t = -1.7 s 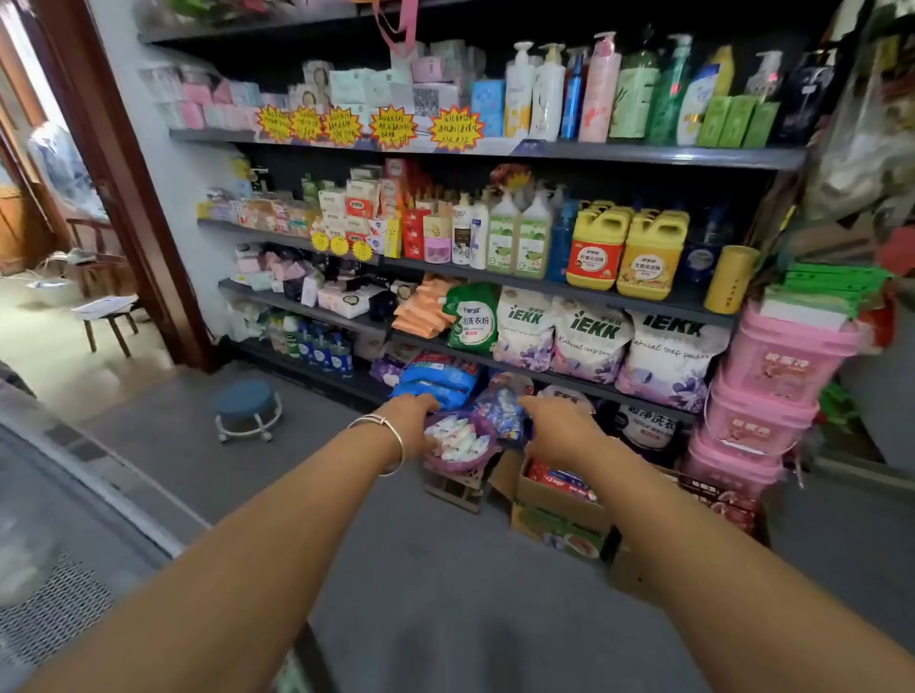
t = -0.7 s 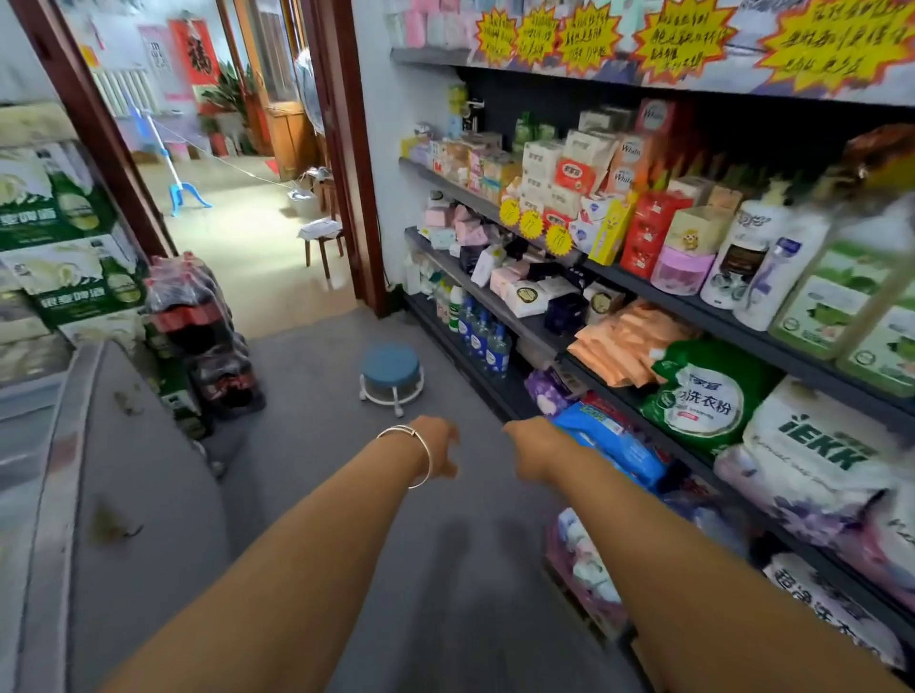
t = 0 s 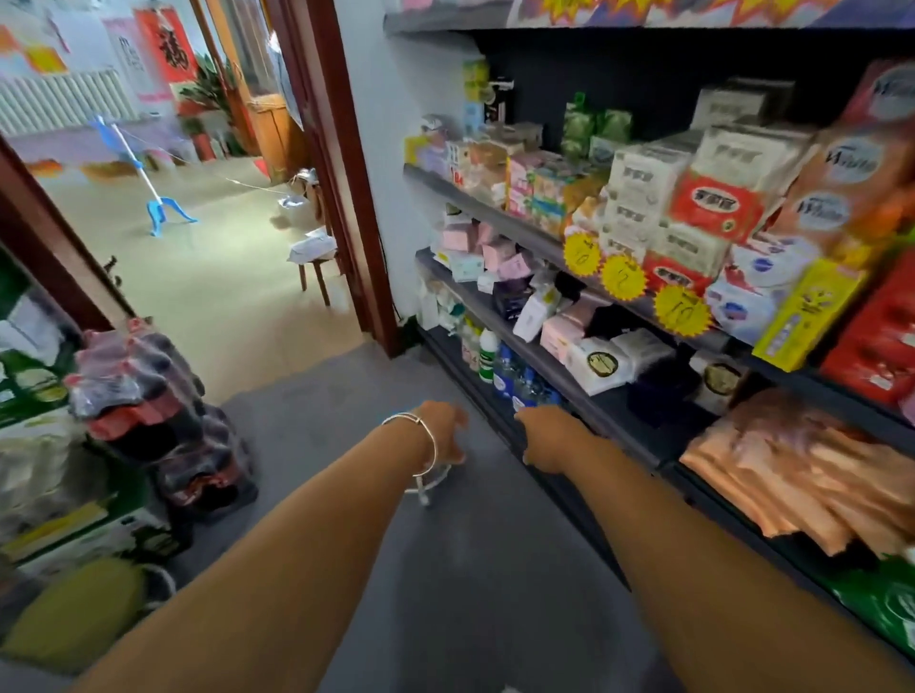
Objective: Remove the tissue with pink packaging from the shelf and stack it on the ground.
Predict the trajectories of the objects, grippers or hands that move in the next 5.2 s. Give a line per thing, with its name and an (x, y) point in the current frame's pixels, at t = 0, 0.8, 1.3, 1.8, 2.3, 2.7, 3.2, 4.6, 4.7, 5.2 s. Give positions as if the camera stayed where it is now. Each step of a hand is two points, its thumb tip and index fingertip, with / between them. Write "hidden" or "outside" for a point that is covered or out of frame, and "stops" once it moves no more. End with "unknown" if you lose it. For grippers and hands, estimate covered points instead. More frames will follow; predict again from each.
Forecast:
left hand: (461, 454)/(460, 417) (445, 278)/(452, 270) (462, 249)/(469, 245) (465, 251)/(475, 247) (472, 256)/(483, 257) (466, 269)/(479, 268) (473, 274)/(486, 271) (444, 269)/(448, 266) stops
right hand: (531, 451)/(521, 424) (480, 285)/(480, 284) (488, 259)/(490, 256) (485, 251)/(491, 247) (488, 256)/(490, 262) (484, 268)/(490, 264) (484, 273)/(492, 268) (463, 266)/(470, 255) (464, 264)/(471, 252) (468, 264)/(463, 245)

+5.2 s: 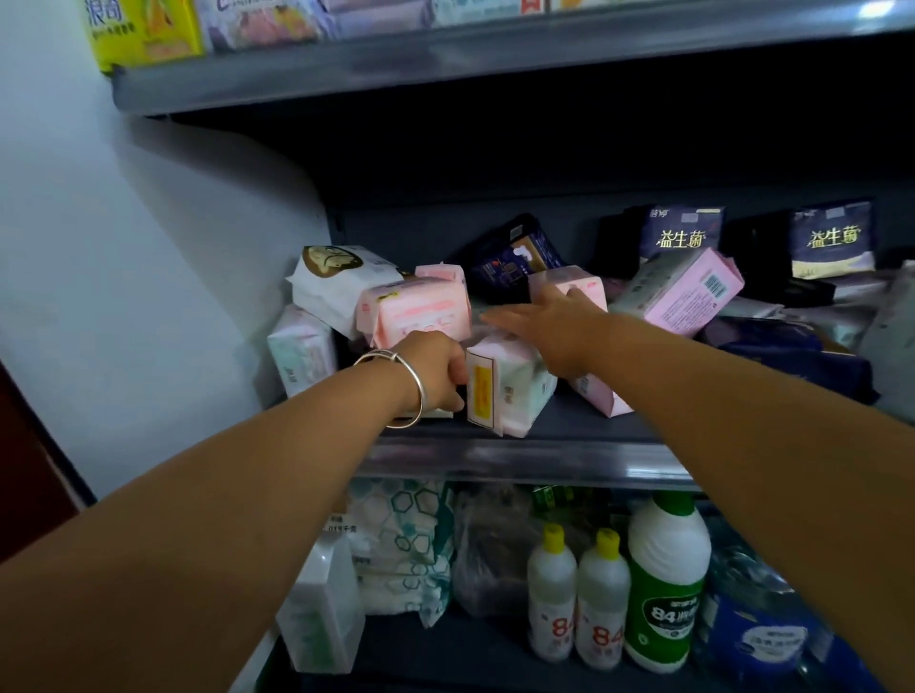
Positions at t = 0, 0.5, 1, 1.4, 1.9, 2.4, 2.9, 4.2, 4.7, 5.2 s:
pink and mint tissue pack: (509, 383) (527, 380) (527, 348) (598, 320) (710, 259) (779, 204) (827, 237) (733, 413) (702, 585) outside
pink and mint tissue pack: (683, 293) (683, 293) (683, 293) (683, 293) (683, 293) (683, 293) (716, 278) (633, 489) outside outside
left hand: (460, 401)/(465, 381) (432, 388)/(419, 362) (444, 372)/(412, 341) (544, 372)/(511, 334) (578, 342)/(544, 285) (650, 315)/(629, 270) (725, 306)/(679, 250) (602, 457)/(545, 427) outside/(580, 675) outside
right hand: (544, 357)/(478, 313) (545, 390)/(505, 337) (520, 352)/(533, 322) (592, 323)/(602, 295) (679, 246)/(719, 228) (758, 181)/(801, 150) (812, 227)/(850, 189) (693, 377)/(721, 356) (697, 555)/(710, 495) outside/(667, 670)

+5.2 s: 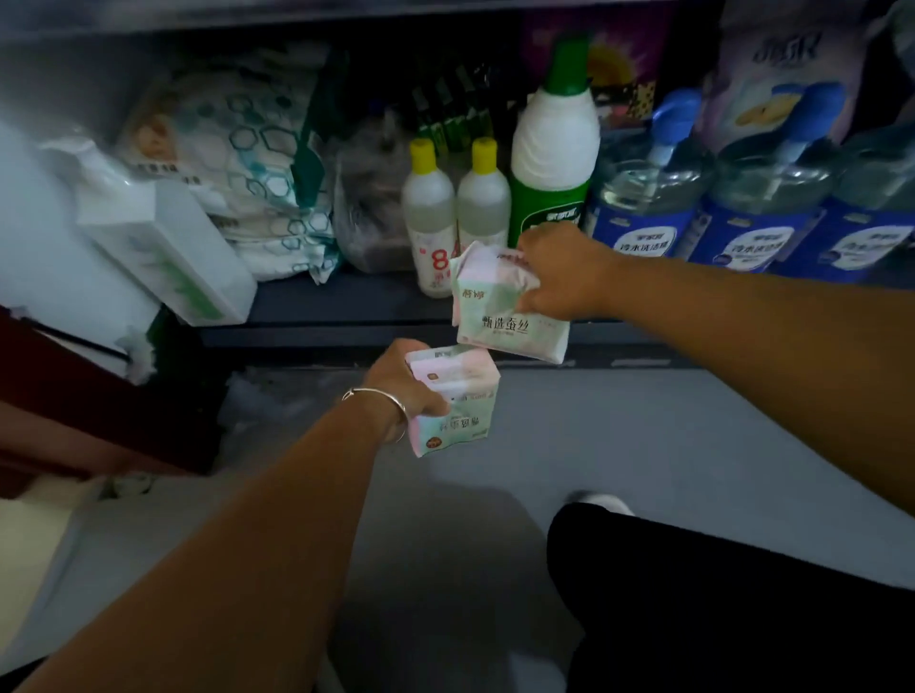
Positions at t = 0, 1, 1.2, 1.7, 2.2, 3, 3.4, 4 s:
pink and mint tissue pack: (508, 304) (469, 380) (474, 401) (497, 421) stops
pink and mint tissue pack: (453, 397) (461, 447) (457, 450) (457, 459) stops
left hand: (444, 412)/(434, 361) (429, 458)/(439, 422) (433, 472)/(435, 423) (463, 398)/(454, 332) (513, 50)/outside outside outside outside
right hand: (509, 296)/(526, 265) (486, 379)/(478, 346) (490, 414)/(477, 365) (487, 344)/(473, 306) outside outside outside outside

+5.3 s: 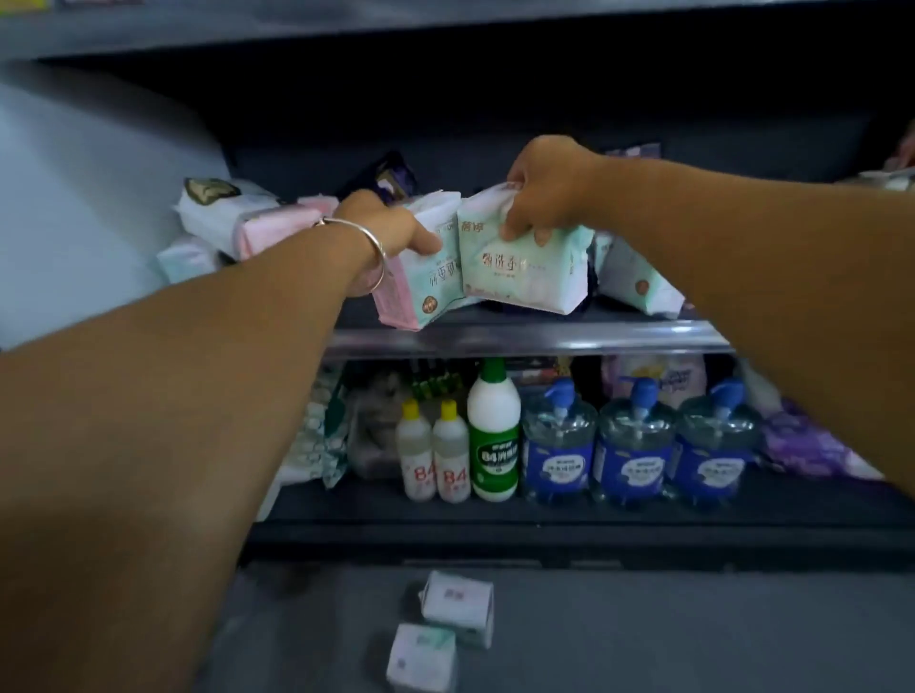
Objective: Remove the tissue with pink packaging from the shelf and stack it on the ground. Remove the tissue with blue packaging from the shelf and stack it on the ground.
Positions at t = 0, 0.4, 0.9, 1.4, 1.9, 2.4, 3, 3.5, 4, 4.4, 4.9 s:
pink and mint tissue pack: (423, 263) (406, 519) (401, 671) outside outside outside outside stops
pink and mint tissue pack: (523, 254) (505, 481) (468, 578) (443, 619) (450, 603) (441, 585) stops
dark blue tissue pack: (513, 191) (513, 191) (513, 191) (513, 191) (513, 191) (513, 191) (513, 191) (513, 191) (513, 191) (513, 191) (510, 245)
left hand: (441, 244)/(409, 236) (410, 513)/(392, 488) (384, 691)/(411, 618) outside/(407, 686) outside/(406, 672) outside/(432, 661) (408, 644)/(424, 588) (442, 410)/(448, 379) (467, 259)/(465, 234) (490, 233)/(488, 203) (506, 254)/(498, 199)
right hand: (502, 236)/(510, 209) (487, 471)/(492, 436) (452, 570)/(459, 532) (430, 612)/(436, 573) (444, 597)/(448, 554) (448, 606)/(442, 547) (447, 574)/(438, 532) (483, 376)/(472, 344) (533, 232)/(528, 206) (547, 195)/(540, 170) (521, 231)/(537, 233)

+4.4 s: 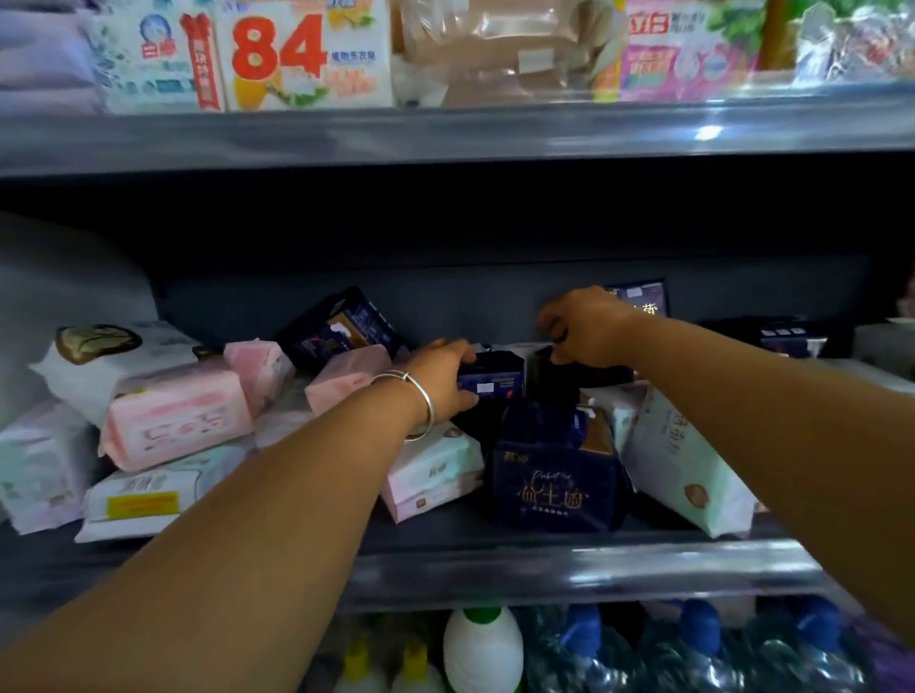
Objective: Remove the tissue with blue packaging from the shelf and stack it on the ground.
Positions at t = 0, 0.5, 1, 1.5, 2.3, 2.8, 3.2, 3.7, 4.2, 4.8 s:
dark blue tissue pack: (493, 380) (498, 379) (491, 384) (495, 384) (484, 333) (275, 406) outside outside outside outside
dark blue tissue pack: (558, 469) (558, 469) (556, 469) (557, 466) (552, 460) (446, 565) outside outside outside outside
left hand: (475, 395)/(472, 353) (495, 410)/(482, 340) (469, 409)/(459, 356) (475, 415)/(457, 354) (497, 361)/(435, 290) (294, 434)/(179, 318) outside outside outside outside
right hand: (550, 351)/(537, 318) (516, 394)/(535, 389) (505, 429)/(517, 429) (503, 423)/(511, 416) (530, 476)/(519, 379) (405, 559)/(428, 409) outside outside outside outside

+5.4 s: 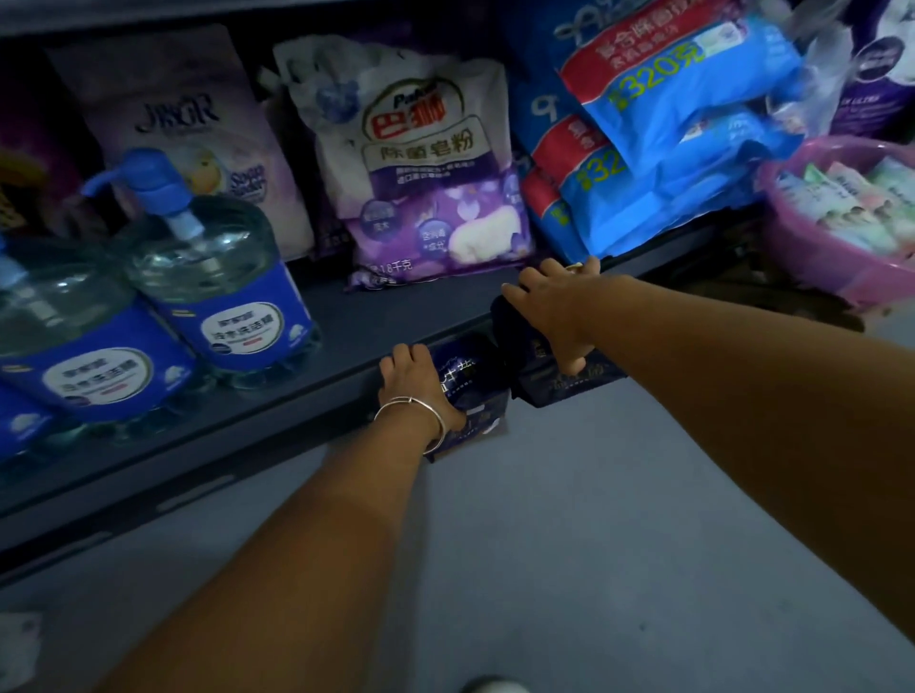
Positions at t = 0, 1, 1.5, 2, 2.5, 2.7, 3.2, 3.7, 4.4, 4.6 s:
dark blue tissue pack: (463, 391) (448, 404) (443, 404) (443, 404) (443, 404) (443, 404) hidden hidden hidden hidden
dark blue tissue pack: (558, 353) (496, 448) (496, 468) (482, 468) (482, 468) (482, 468) hidden hidden hidden hidden
left hand: (464, 420)/(424, 357) (451, 439)/(448, 378) (465, 456)/(465, 439) (442, 437)/(452, 417) (189, 214)/(209, 169) outside outside outside outside outside
right hand: (579, 368)/(510, 282) (525, 461)/(456, 363) (521, 451)/(484, 398) (501, 420)/(480, 402) (267, 173)/(245, 135) outside outside outside outside outside

